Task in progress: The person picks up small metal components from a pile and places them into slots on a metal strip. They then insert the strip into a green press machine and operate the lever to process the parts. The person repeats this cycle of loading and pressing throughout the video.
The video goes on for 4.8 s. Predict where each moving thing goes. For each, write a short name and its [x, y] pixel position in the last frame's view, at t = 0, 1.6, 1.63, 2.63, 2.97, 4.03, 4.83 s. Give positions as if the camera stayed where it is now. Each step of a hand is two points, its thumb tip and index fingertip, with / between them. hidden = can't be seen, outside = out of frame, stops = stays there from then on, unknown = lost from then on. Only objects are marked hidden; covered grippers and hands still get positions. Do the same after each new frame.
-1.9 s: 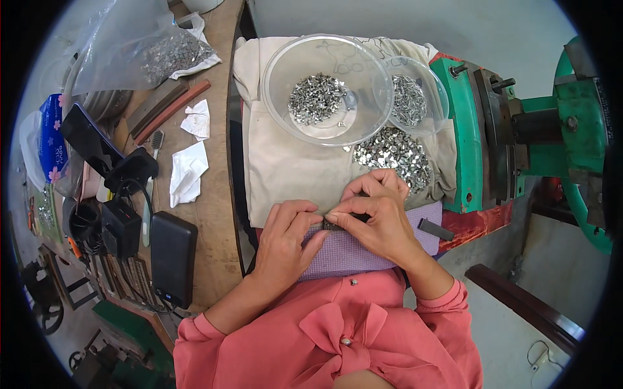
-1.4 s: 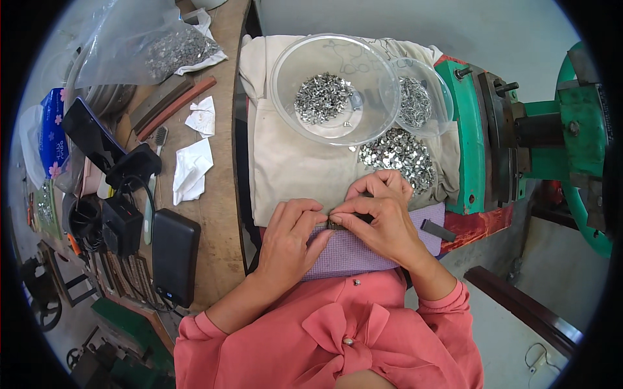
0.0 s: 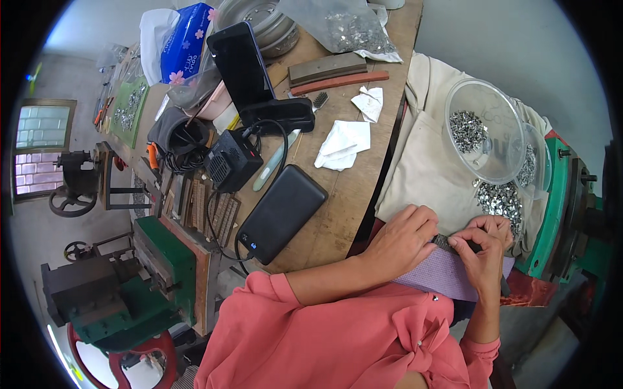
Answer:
left hand: [431, 249]/[431, 235] [418, 247]/[423, 232] [418, 247]/[423, 232] [416, 248]/[421, 232] [415, 248]/[420, 232] [414, 246]/[418, 231] [428, 249]/[427, 236]
right hand: [450, 244]/[458, 238] [451, 248]/[457, 242] [451, 248]/[457, 242] [455, 251]/[460, 246] [454, 251]/[461, 246] [464, 256]/[471, 250] [477, 259]/[483, 254]

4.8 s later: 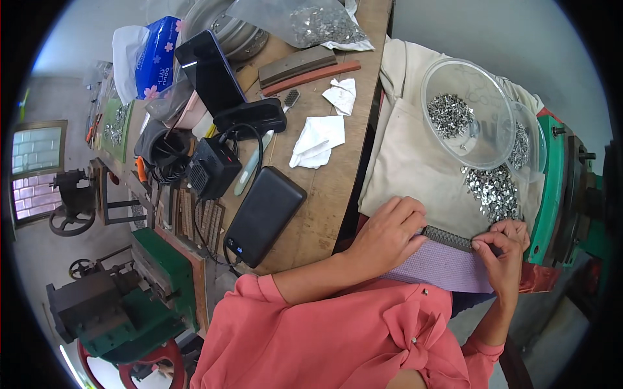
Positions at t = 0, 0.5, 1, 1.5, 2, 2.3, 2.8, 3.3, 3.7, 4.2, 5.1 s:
slotted dark metal strip: [449, 239] [451, 236] [447, 237] [446, 237] [463, 240] [463, 240] [463, 240] [463, 240] [457, 237] [450, 235] [504, 259]
flat dark metal cover strip: [512, 269] [512, 269] [512, 269] [512, 269] [512, 269] [505, 269] [496, 268] [484, 261] [448, 237] [449, 240] [502, 264]
left hand: [421, 241]/[420, 227] [413, 240]/[416, 224] [411, 241]/[414, 224] [412, 239]/[413, 225] [417, 223]/[412, 216] [413, 223]/[411, 217] [522, 162]/[526, 153] [418, 210]/[417, 209] [410, 222]/[401, 222] [410, 234]/[404, 227] [462, 244]/[482, 239]
right hand: [475, 247]/[481, 242] [525, 200]/[529, 198] [462, 226]/[465, 220] [445, 237]/[450, 229] [523, 164]/[529, 152] [495, 251]/[505, 242] [489, 281]/[505, 268] [479, 271]/[492, 260] [446, 250]/[456, 235] [455, 254]/[470, 236] [493, 272]/[508, 266]

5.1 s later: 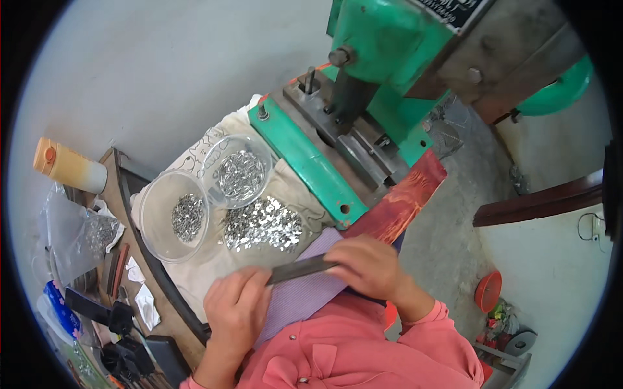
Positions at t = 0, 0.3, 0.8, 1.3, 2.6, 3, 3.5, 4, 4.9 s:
slotted dark metal strip: [300, 267] [392, 171] [382, 164] [373, 157] [362, 162] [357, 164] [348, 138] [346, 129] [345, 129]
flat dark metal cover strip: [304, 271] [395, 169] [397, 187] [374, 157] [366, 160] [362, 162] [352, 135] [350, 127] [349, 126]
green press handwheel: [547, 68] [547, 68] [547, 68] [547, 68] [547, 68] hidden hidden hidden [575, 59]
left hand: [268, 287]/[267, 274] [353, 160]/[357, 151] [369, 178]/[368, 171] [361, 199]/[377, 166] [366, 199]/[337, 139] [371, 195]/[335, 142] [358, 163]/[323, 114] [357, 154]/[321, 106] [357, 152]/[319, 105]
right hand: [329, 269]/[331, 255] [405, 188]/[415, 175] [393, 201]/[402, 187] [387, 150]/[385, 140] [532, 175]/[545, 157] [568, 93]/[564, 83] unknown

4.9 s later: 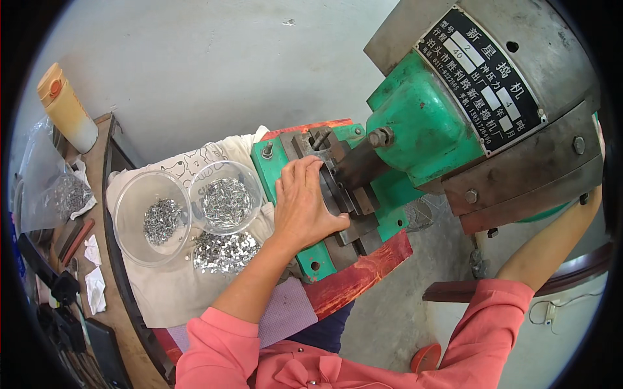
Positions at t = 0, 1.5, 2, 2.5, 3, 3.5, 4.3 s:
slotted dark metal strip: [335, 193] [334, 232] [335, 229] [337, 229] [360, 245] [275, 260] [276, 316]
flat dark metal cover strip: [339, 191] [340, 230] [344, 228] [345, 228] [364, 245] [288, 259] hidden
green press handwheel: [565, 170] [564, 149] [442, 154] stops
left hand: [337, 215]/[317, 162] [333, 257]/[318, 204] [333, 263]/[323, 197] [337, 254]/[327, 199] [336, 245]/[331, 222] [275, 256]/[276, 251] [199, 280]/[208, 265]
right hand: [590, 120]/[584, 111] [555, 192]/[550, 185] [366, 212]/[360, 215] [371, 221]/[373, 221] [373, 281]/[383, 279] [313, 270]/[312, 254] [294, 298]/[296, 293]

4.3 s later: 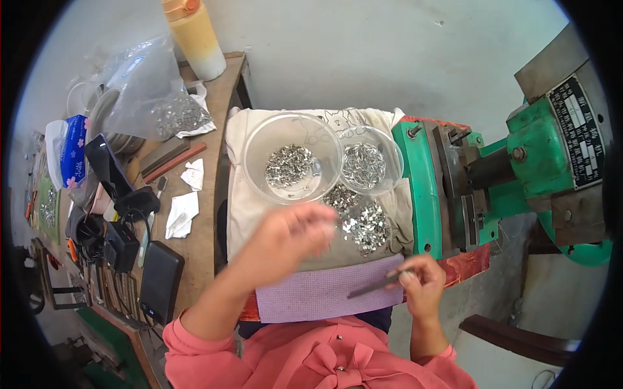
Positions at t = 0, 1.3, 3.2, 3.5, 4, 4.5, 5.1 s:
slotted dark metal strip: [375, 286] [340, 276] stops
beige cloth: [277, 210] [302, 221] stops
left hand: [328, 230]/[336, 219] [316, 265]/[316, 255] [311, 263]/[311, 257] [310, 266]/[311, 260] [321, 291]/[321, 285] [329, 294]/[328, 284] [330, 295]/[330, 280]
right hand: [398, 273]/[400, 268] [383, 246]/[380, 232] [342, 290]/[340, 282] [346, 264]/[340, 255] [343, 281]/[344, 273] [338, 257]/[336, 247] [348, 290]/[347, 281]

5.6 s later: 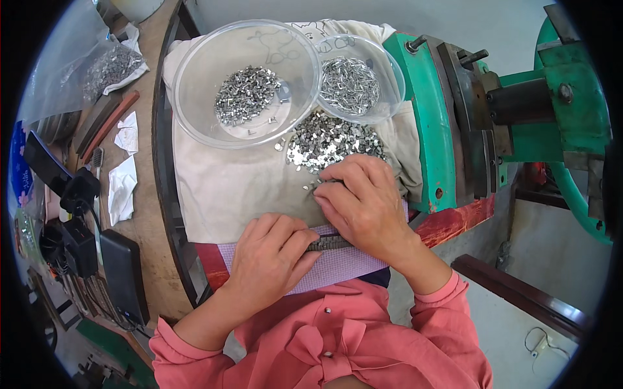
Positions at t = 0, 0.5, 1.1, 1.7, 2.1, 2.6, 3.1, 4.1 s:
left hand: [311, 256]/[311, 238] [314, 254]/[314, 246] [300, 201]/[300, 189] [287, 214]/[288, 206] [286, 214]/[284, 207] [290, 234]/[291, 228] [293, 235]/[293, 227] [308, 244]/[309, 238]
right hand: [328, 202]/[326, 193] [340, 241]/[340, 231] [335, 207]/[332, 197] [332, 211]/[332, 201] [348, 247]/[350, 241] [337, 251]/[337, 244] [325, 253]/[326, 245] [353, 240]/[356, 230]

